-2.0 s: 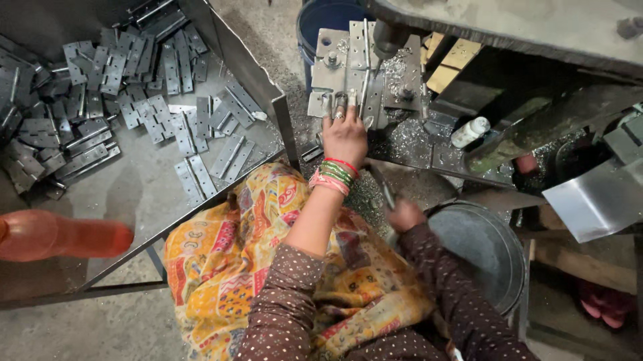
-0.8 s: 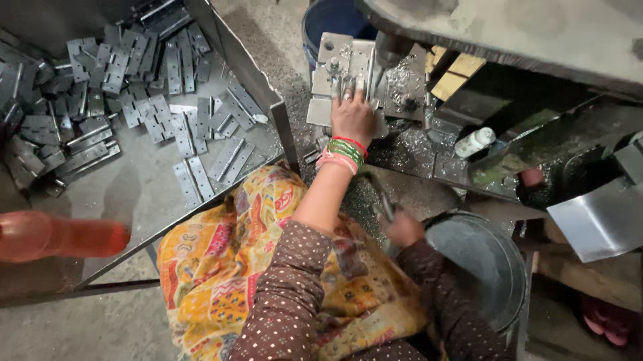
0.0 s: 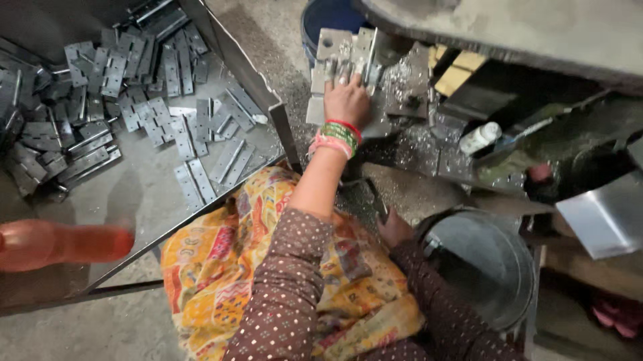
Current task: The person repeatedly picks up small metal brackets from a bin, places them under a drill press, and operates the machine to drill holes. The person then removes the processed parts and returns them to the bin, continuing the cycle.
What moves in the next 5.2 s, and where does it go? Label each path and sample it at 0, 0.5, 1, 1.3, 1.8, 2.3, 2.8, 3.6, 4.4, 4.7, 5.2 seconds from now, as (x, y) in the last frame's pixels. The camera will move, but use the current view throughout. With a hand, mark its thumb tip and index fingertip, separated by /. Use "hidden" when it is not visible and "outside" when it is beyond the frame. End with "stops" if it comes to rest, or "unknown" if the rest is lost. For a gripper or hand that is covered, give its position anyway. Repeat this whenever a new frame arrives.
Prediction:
metal drill press lever handle: (378, 202) (388, 192) (386, 189) (385, 188) (387, 187) (383, 197) (383, 195) (377, 196) (383, 197) (381, 199) (390, 194)
steel hinge: (368, 58) (370, 131) (356, 116) (333, 103) (365, 117) (368, 100) (369, 99) (365, 96) (365, 84) (369, 70) (369, 63)
left hand: (363, 93)/(362, 97) (363, 163)/(364, 147) (342, 118)/(337, 101) (364, 102)/(365, 94) (365, 146)/(355, 123) (368, 128)/(362, 116) (368, 124)/(364, 114) (363, 121)/(359, 115) (364, 119)/(361, 113) (370, 104)/(367, 100) (364, 101)/(364, 99)
right hand: (375, 217)/(386, 211) (383, 209)/(402, 207) (383, 207)/(399, 208) (382, 207)/(398, 208) (381, 208)/(401, 209) (380, 214)/(390, 206) (379, 209)/(391, 207) (373, 212)/(383, 205) (379, 212)/(391, 205) (381, 214)/(392, 207) (387, 214)/(402, 216)

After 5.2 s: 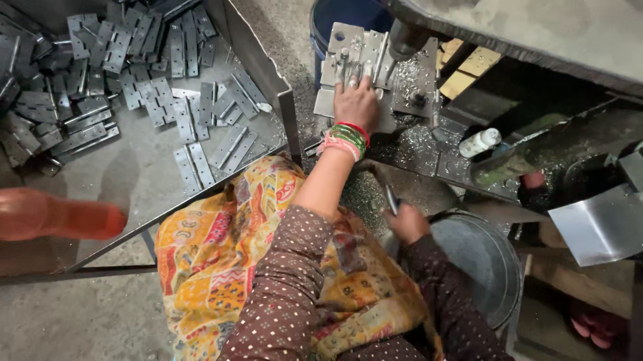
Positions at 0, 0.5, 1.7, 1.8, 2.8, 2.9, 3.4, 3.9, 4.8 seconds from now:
metal drill press lever handle: (387, 193) (389, 188) (417, 182) (417, 181) (420, 183) (421, 184) (401, 191) (385, 188) (376, 195)
steel hinge: (194, 167) (194, 167) (194, 167) (194, 167) (194, 163) (183, 166) (182, 143) (364, 114) (373, 95)
left hand: (369, 97)/(369, 96) (371, 88)/(370, 90) (190, 139)/(186, 123) (190, 137)/(186, 122) (201, 135)/(182, 127) (200, 145)/(186, 136) (193, 135)/(179, 128) (341, 121)/(329, 112) (363, 125)/(360, 120)
right hand: (383, 212)/(397, 215) (383, 209)/(398, 212) (417, 211)/(426, 219) (418, 211)/(427, 219) (419, 211)/(432, 220) (420, 211)/(432, 222) (398, 212)/(413, 216) (380, 209)/(396, 213) (374, 212)/(385, 205)

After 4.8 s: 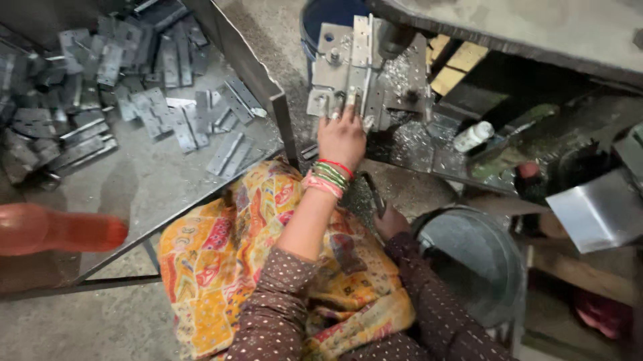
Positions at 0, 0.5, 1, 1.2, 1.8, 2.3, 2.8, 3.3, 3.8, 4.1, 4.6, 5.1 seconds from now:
steel hinge: (365, 94) (364, 79) (367, 65) (367, 62) (369, 55) (366, 115) (363, 84) (365, 105) (366, 96) (366, 83) (366, 75) (367, 69)
left hand: (357, 125)/(354, 120) (360, 114)/(359, 110) (363, 105)/(363, 105) (363, 101)/(362, 97) (359, 88)/(358, 86) (357, 149)/(358, 133) (367, 112)/(372, 97) (368, 126)/(359, 106) (364, 124)/(358, 111) (361, 110)/(359, 101) (361, 106)/(362, 104) (365, 102)/(364, 105)
right hand: (373, 211)/(384, 203) (377, 210)/(391, 201) (380, 212)/(395, 210) (372, 214)/(386, 203) (371, 215)/(383, 208) (379, 208)/(396, 208) (377, 205)/(394, 207) (377, 206)/(394, 209) (371, 211)/(384, 204) (380, 213)/(393, 214) (383, 212)/(397, 209) (380, 207)/(391, 208)

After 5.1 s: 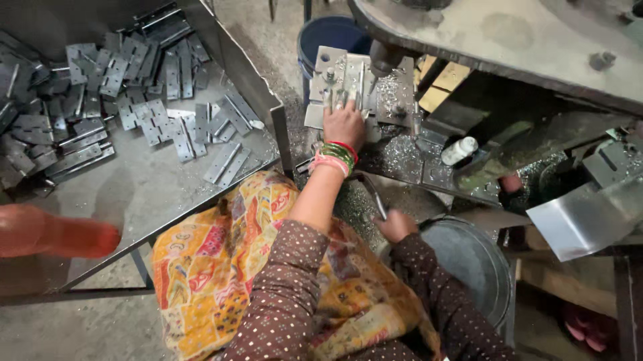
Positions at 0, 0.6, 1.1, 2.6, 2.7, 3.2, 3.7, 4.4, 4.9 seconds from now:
metal drill press lever handle: (376, 199) (377, 205) (374, 204) (403, 195) (403, 195) (407, 196) (403, 198) (373, 199) (376, 202)
steel hinge: (360, 87) (362, 85) (362, 73) stops
steel hinge: (227, 163) (227, 163) (227, 163) (195, 184) (196, 183) (197, 179) (186, 171) (323, 121) (359, 127)
left hand: (358, 117)/(357, 120) (353, 118)/(355, 118) (358, 105)/(358, 110) (193, 182)/(186, 180) (190, 178)/(181, 173) (202, 158)/(184, 150) (191, 159)/(181, 153) (350, 143)/(336, 125) (365, 150)/(354, 141)
right hand: (372, 219)/(383, 221) (373, 223)/(386, 219) (373, 221)/(382, 217) (402, 220)/(418, 229) (402, 221)/(418, 229) (406, 220)/(421, 229) (399, 219)/(418, 222) (372, 219)/(386, 220) (372, 220)/(384, 223)

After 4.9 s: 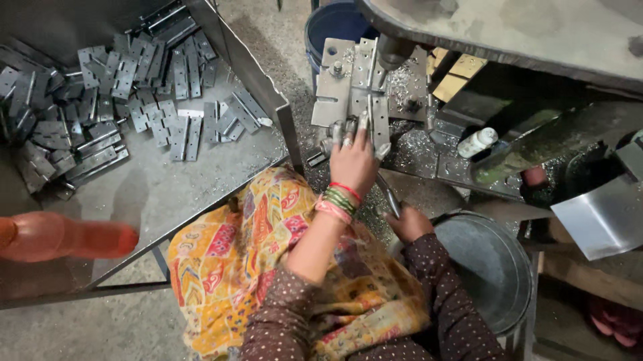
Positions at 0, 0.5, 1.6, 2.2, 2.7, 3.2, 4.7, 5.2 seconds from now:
metal drill press lever handle: (389, 197) (390, 197) (386, 201) (388, 192) (381, 202) (378, 204) (387, 190) (379, 203)
steel hinge: (370, 122) (371, 102) (369, 90) (369, 77) (371, 74) (370, 64) (364, 114) (368, 103)
left hand: (377, 145)/(365, 136) (370, 129)/(367, 123) (365, 124)/(364, 118) (369, 111)/(367, 108) (365, 112)/(364, 113) (362, 99)/(361, 103) (363, 139)/(356, 120) (363, 135)/(359, 122)
right hand: (385, 215)/(398, 218) (386, 216)/(398, 215) (382, 219)/(396, 217) (384, 214)/(399, 218) (376, 216)/(388, 210) (375, 221)/(386, 211) (382, 211)/(401, 214) (377, 219)/(387, 211)

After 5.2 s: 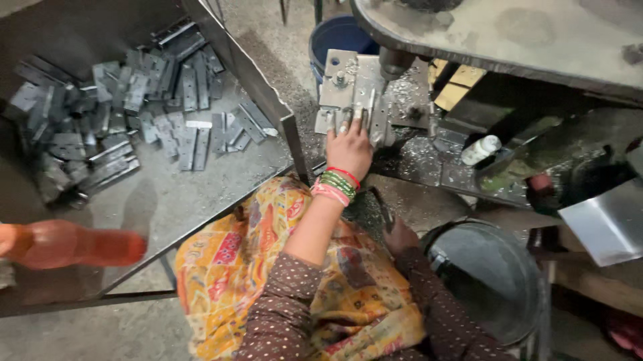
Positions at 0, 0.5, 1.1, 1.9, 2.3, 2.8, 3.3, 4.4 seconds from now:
metal drill press lever handle: (384, 211) (386, 211) (389, 210) (385, 210) (393, 208) (404, 204) (434, 200) (404, 200)
steel hinge: (371, 112) (370, 99) (371, 89) (373, 85) (372, 77) stops
steel hinge: (195, 148) (195, 148) (195, 148) (195, 148) (195, 148) (195, 148) (202, 144) (289, 121)
left hand: (366, 144)/(362, 131) (367, 127)/(365, 119) (370, 119)/(369, 118) (367, 124)/(367, 121) (366, 109)/(365, 108) (329, 136)/(328, 121) (219, 157)/(182, 140) (279, 137)/(271, 122)
right hand: (382, 227)/(391, 219) (386, 225)/(396, 216) (390, 226)/(401, 224) (381, 224)/(392, 214) (389, 226)/(401, 223) (394, 223)/(404, 214) (434, 227)/(452, 239) (400, 219)/(419, 223)

